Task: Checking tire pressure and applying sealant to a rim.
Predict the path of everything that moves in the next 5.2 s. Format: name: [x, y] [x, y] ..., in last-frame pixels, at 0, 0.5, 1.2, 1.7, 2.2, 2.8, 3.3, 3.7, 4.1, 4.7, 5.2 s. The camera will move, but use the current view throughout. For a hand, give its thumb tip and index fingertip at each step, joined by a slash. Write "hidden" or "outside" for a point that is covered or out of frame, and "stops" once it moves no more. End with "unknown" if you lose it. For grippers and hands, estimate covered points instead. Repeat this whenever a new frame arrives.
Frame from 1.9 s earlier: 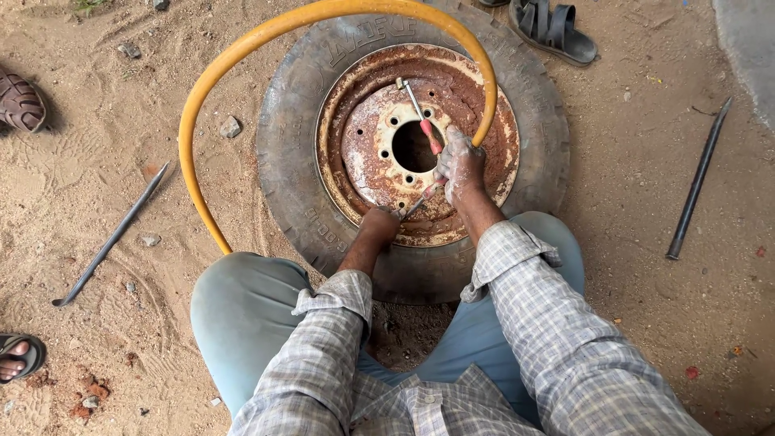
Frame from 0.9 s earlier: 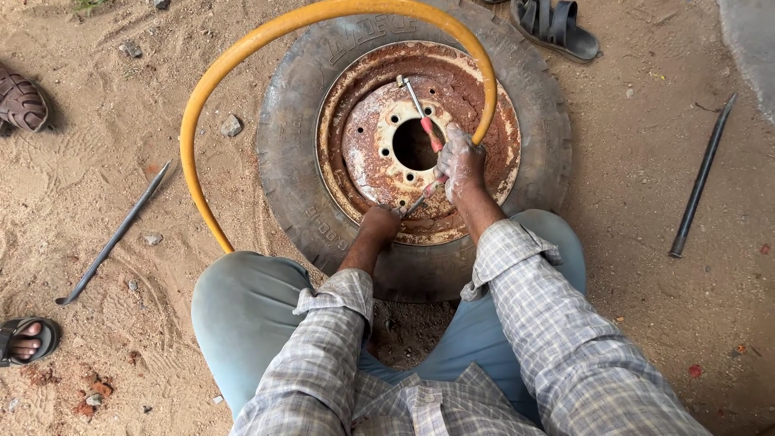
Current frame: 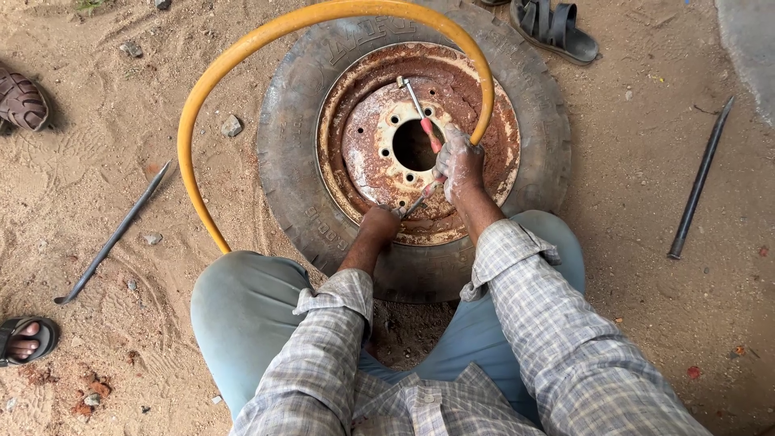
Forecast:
yellow air hose with metal chuck: [303, 16] [303, 15] [302, 18] [302, 18] [302, 18] [300, 17] [301, 19] [305, 16] [285, 13] [277, 6] [270, 7]
left hand: [394, 214]/[391, 222] [389, 225]/[390, 223] [391, 220]/[390, 219] [394, 212]/[390, 220] [390, 221]/[390, 223] [393, 213]/[391, 219] [394, 212]/[390, 219] [391, 212]/[389, 224] [388, 222]/[386, 222] [382, 226]/[380, 224] [382, 226]/[384, 221]

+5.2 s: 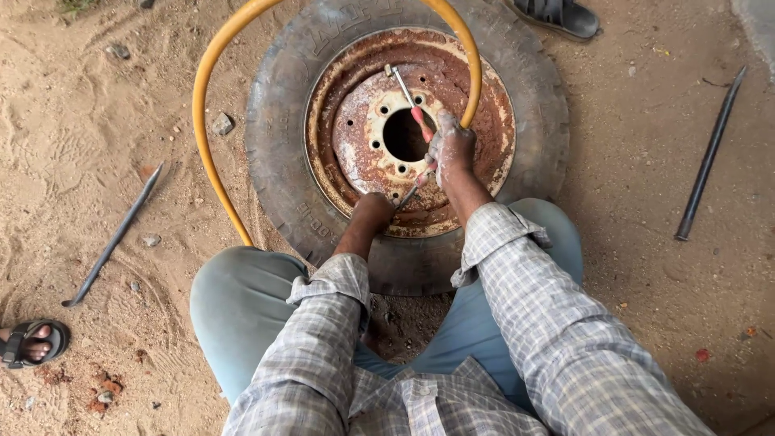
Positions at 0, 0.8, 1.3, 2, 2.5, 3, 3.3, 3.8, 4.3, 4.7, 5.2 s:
yellow air hose with metal chuck: [252, 8] [234, 20] [243, 21] [250, 25] [225, 28] [222, 21] [262, 6] [262, 13] [259, 8] outside [279, 24]
left hand: [379, 222]/[381, 216] [391, 203]/[382, 214] [382, 199]/[381, 198] [374, 199]/[376, 202] [393, 194]/[386, 199] [385, 223]/[378, 214] [387, 220]/[378, 216] [385, 203]/[377, 208] [385, 203]/[377, 208] [386, 203]/[379, 206] [393, 205]/[384, 206]
right hand: [442, 112]/[441, 130] [439, 110]/[435, 128] [456, 109]/[455, 133] [468, 110]/[465, 135] [459, 108]/[456, 133] [444, 110]/[443, 132] [444, 114]/[447, 144] stops

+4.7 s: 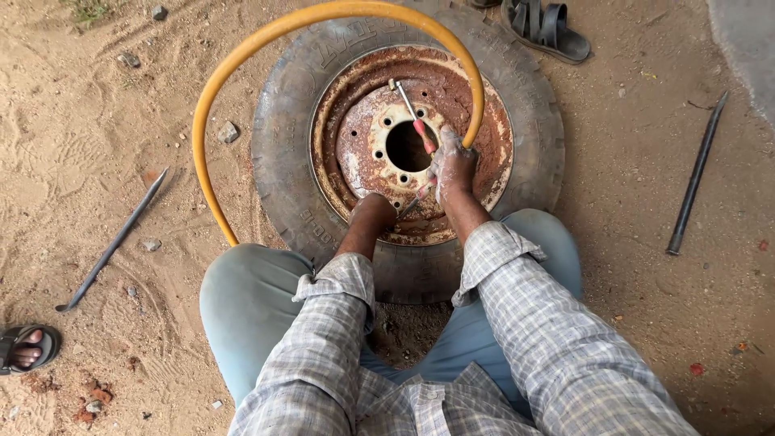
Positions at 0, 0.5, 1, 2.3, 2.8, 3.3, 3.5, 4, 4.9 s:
yellow air hose with metal chuck: [303, 16] [292, 39] [292, 45] [303, 49] stops
left hand: [388, 212]/[381, 216] [395, 216]/[386, 216] [397, 219]/[388, 221] [406, 217]/[398, 219] [409, 215]/[398, 218] [410, 215]/[398, 216] [409, 215]/[397, 216] [409, 212]/[398, 216] [402, 228]/[401, 223]
right hand: [446, 127]/[447, 150] [446, 130]/[448, 153] [448, 135]/[450, 158] [459, 134]/[462, 156] stops

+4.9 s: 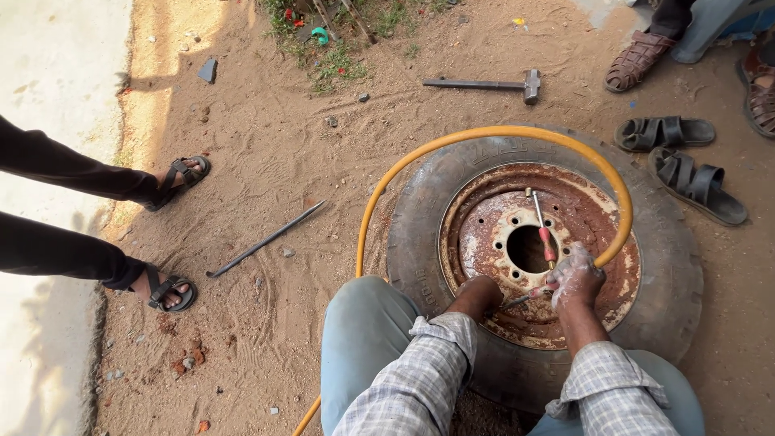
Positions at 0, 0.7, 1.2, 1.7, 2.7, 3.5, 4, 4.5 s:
yellow air hose with metal chuck: [458, 137] [454, 135] [454, 133] [457, 127] [461, 123] stops

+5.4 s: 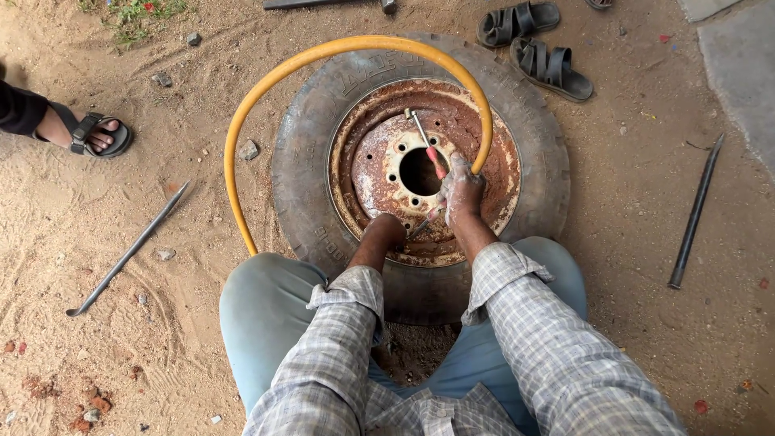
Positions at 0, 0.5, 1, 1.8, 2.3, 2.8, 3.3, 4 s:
yellow air hose with metal chuck: [321, 51] [324, 50] [323, 50] [324, 51] [323, 51] [325, 50] [327, 50] [304, 38]
left hand: [398, 245]/[393, 243] [395, 245]/[391, 244] [398, 246]/[393, 242] [398, 247]/[393, 243] [398, 250]/[394, 244] [398, 249]/[394, 244] [397, 245]/[393, 243] [404, 223]/[393, 220]
right hand: [456, 154]/[459, 179] [457, 154]/[458, 176] [457, 154]/[460, 179] [457, 154]/[460, 180] [456, 154]/[458, 176] [457, 154]/[458, 176] [458, 154]/[459, 177] [455, 141]/[459, 146]

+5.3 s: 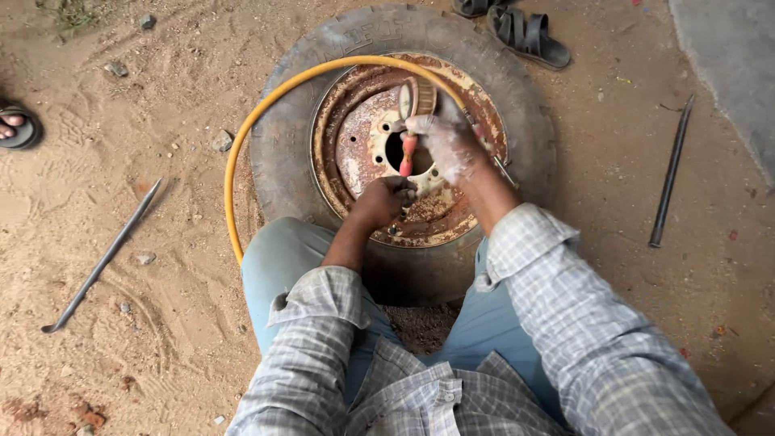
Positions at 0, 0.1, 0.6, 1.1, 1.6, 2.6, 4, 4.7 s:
yellow air hose with metal chuck: [317, 69] [317, 69] [317, 69] [317, 69] [317, 69] [312, 67] [313, 13] [320, 16]
dial pressure gauge with red handle: [409, 140] [401, 150] [388, 168] [385, 169] [377, 177] [443, 107] [462, 161] [465, 173]
left hand: [413, 194]/[410, 181] [414, 199]/[410, 200] [400, 208]/[392, 208] [394, 222]/[389, 217] [394, 222]/[381, 216] [385, 198]/[370, 187] [397, 225]/[383, 231] [390, 225]/[385, 235]
right hand: [409, 125]/[408, 92] [391, 143]/[390, 121] [377, 175]/[376, 170] [376, 176]/[376, 171] [368, 186]/[370, 178] [425, 98]/[434, 98] [466, 119]/[461, 150] [465, 137]/[461, 162]

